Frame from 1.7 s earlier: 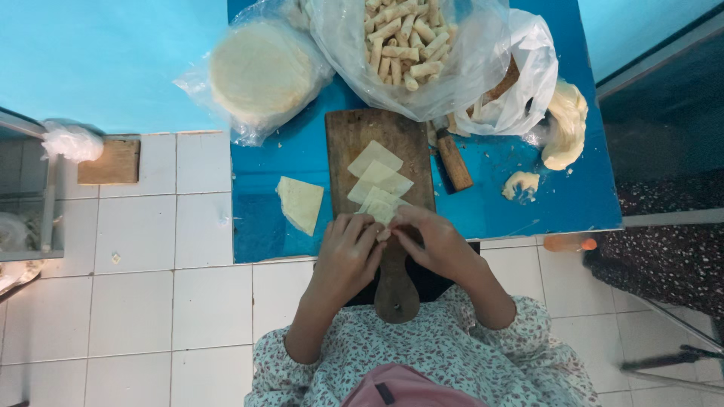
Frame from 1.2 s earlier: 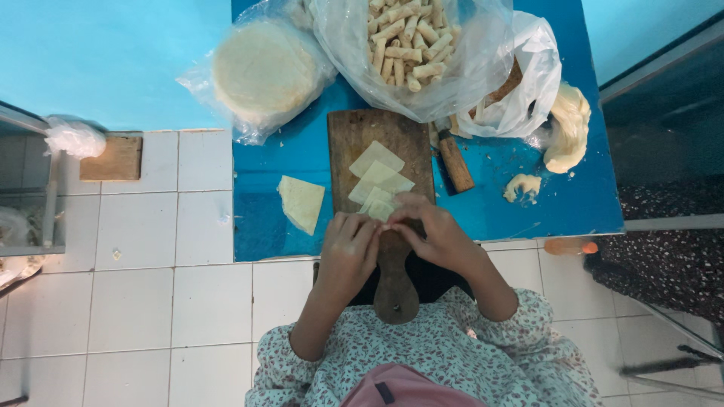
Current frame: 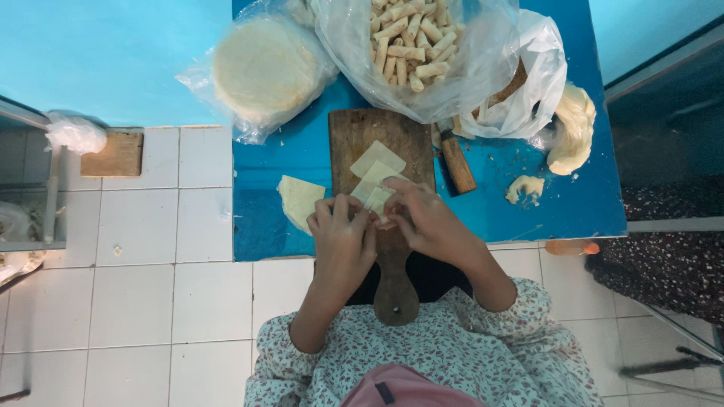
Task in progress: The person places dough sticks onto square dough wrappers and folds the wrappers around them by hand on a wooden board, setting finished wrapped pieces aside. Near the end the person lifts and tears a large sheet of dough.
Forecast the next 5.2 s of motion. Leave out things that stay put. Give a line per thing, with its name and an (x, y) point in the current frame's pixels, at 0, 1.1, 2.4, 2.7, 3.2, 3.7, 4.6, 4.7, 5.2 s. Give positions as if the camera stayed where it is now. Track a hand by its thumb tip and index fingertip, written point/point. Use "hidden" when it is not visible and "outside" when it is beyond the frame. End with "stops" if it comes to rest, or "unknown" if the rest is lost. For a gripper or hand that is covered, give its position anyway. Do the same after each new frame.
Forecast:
small white plastic spoon: hidden hidden hidden (506, 101) (516, 72) (502, 96) (401, 204) (401, 208) (400, 216)
left hand: (371, 227)/(370, 218) (371, 225)/(370, 214) (373, 221)/(349, 188) (372, 217)/(348, 211) (365, 218)/(358, 208) (361, 218)/(352, 206) (366, 216)/(348, 189) stops
right hand: (396, 219)/(387, 184) (394, 230)/(390, 217) (507, 106)/(551, 64) (477, 109)/(503, 92) (515, 73)/(526, 48) (530, 93)/(541, 72) (438, 212)/(443, 205) (437, 221)/(436, 217) (439, 233)/(435, 233)

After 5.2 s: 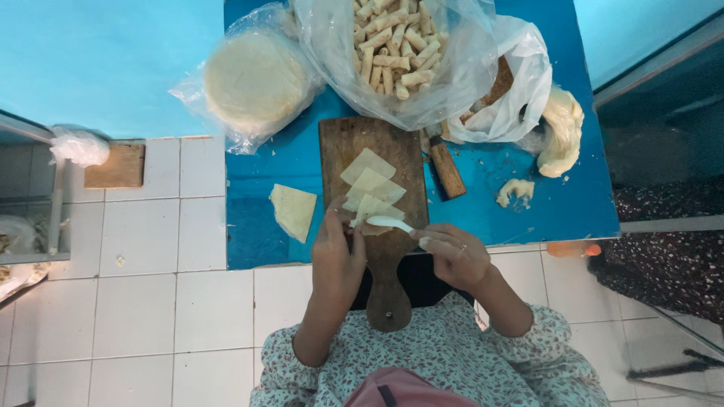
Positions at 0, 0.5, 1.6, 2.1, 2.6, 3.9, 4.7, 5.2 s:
pale dough wrapper: (377, 216) (380, 215) (374, 209) (372, 207) (373, 207) (370, 204) (367, 199) (366, 198)
small white plastic spoon: (393, 224) (520, 99) (497, 103) stops
left hand: (358, 227)/(342, 197) (367, 224)/(359, 201) (376, 224)/(366, 214) (375, 230)/(371, 221) (367, 221)/(368, 211) (366, 216)/(361, 209) (360, 207)/(351, 186) (367, 207)/(342, 178)
right hand: (432, 240)/(427, 240) (528, 128)/(566, 107) (384, 233)/(390, 214) (389, 229)/(388, 208) (387, 222)/(389, 193) (380, 221)/(378, 204) (383, 216)/(375, 196) (377, 201)/(389, 170)

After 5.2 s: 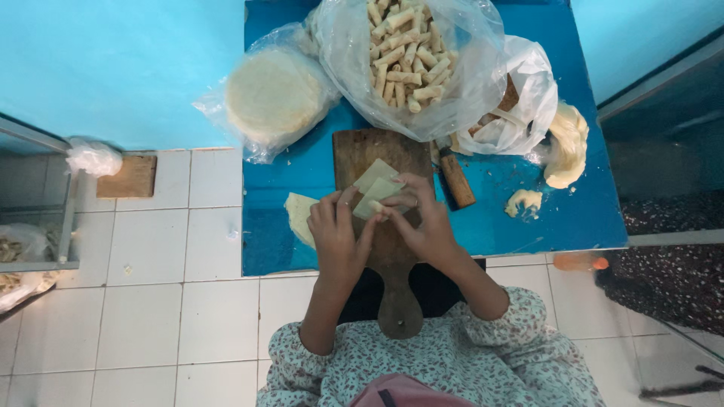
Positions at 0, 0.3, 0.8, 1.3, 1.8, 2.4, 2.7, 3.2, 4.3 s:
small white plastic spoon: (506, 116) (506, 116) (506, 116) hidden hidden hidden (517, 109) (519, 106) (509, 108)
left hand: (377, 216)/(353, 188) (386, 230)/(350, 193) (382, 226)/(357, 197) (386, 225)/(364, 200) (387, 226)/(364, 201) (386, 227)/(365, 201) (385, 227)/(364, 202) (383, 223)/(360, 197) (377, 221)/(360, 208)
right hand: (387, 211)/(399, 180) (397, 231)/(385, 193) (511, 116)/(535, 90) (516, 108)/(512, 84) (486, 147)/(491, 108) (524, 113)/(517, 78) (550, 87)/(566, 46) (559, 76)/(574, 38) (538, 79)/(549, 52)

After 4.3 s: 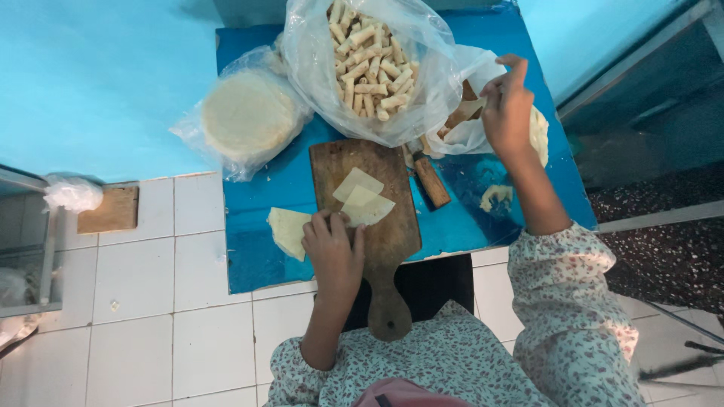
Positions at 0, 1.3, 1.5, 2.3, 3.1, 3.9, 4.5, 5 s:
small white plastic spoon: (473, 109) (382, 201) (380, 207) (475, 101) stops
left hand: (362, 228)/(344, 217) (351, 219)/(331, 200) (349, 219)/(330, 198) (359, 222)/(348, 199) (361, 221)/(348, 195) (364, 220)/(360, 190) (358, 212)/(356, 184) (361, 216)/(359, 209)
right hand: (498, 81)/(504, 55) (413, 196)/(423, 179) (410, 215)/(414, 207) (450, 161)/(477, 132) (376, 220)/(378, 201) (381, 219)/(377, 188) (377, 212)/(368, 190) (375, 210)/(376, 191)

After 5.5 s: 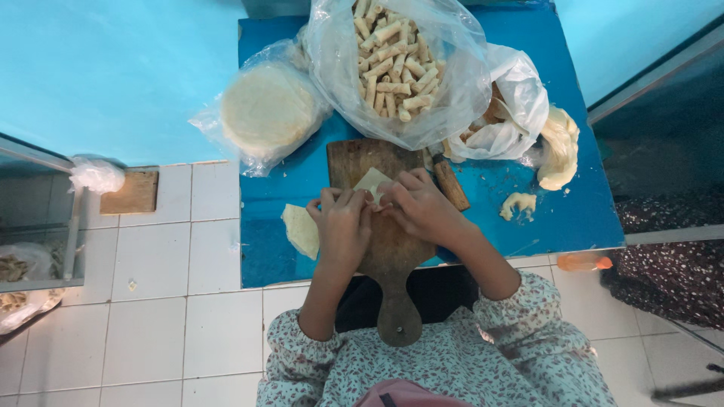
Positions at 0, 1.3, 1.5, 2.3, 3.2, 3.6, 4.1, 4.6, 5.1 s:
small white plastic spoon: (503, 104) (503, 104) (503, 104) (503, 104) (502, 102) (493, 114) (486, 137) (394, 188) (405, 180)
left hand: (370, 208)/(369, 203) (359, 202)/(353, 180) (359, 203)/(353, 180) (372, 204)/(351, 180) (367, 202)/(347, 181) (369, 204)/(356, 191) (360, 196)/(355, 191) (355, 192)/(347, 177) (349, 192)/(346, 175)
right hand: (387, 211)/(383, 195) (389, 205)/(372, 182) (392, 204)/(379, 182) (375, 209)/(380, 170) (511, 107)/(528, 91) (495, 112)/(519, 94) (514, 141)/(547, 121) (413, 188)/(426, 175) (430, 197)/(436, 197)

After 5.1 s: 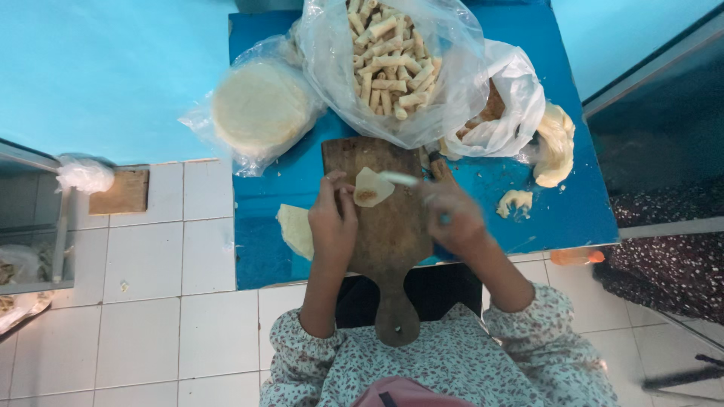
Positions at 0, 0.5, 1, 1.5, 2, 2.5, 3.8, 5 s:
pale dough wrapper: (372, 188) (374, 186) (372, 185) (366, 181) (366, 181) (366, 181) (366, 176) (358, 160)
small white plastic spoon: (402, 179) (494, 114) stops
left hand: (345, 190)/(342, 174) (363, 196)/(355, 174) (365, 194)/(358, 175) (367, 194)/(359, 175) (365, 195)/(364, 189) (361, 198)/(362, 192) (355, 190)/(357, 183) (307, 189)/(304, 171)
right hand: (427, 195)/(433, 196) (439, 165)/(460, 140) (384, 197)/(391, 161) (379, 202)/(380, 180) (381, 200)/(381, 179) (376, 201)/(376, 170) (376, 190)/(369, 165) (372, 178)/(358, 152)

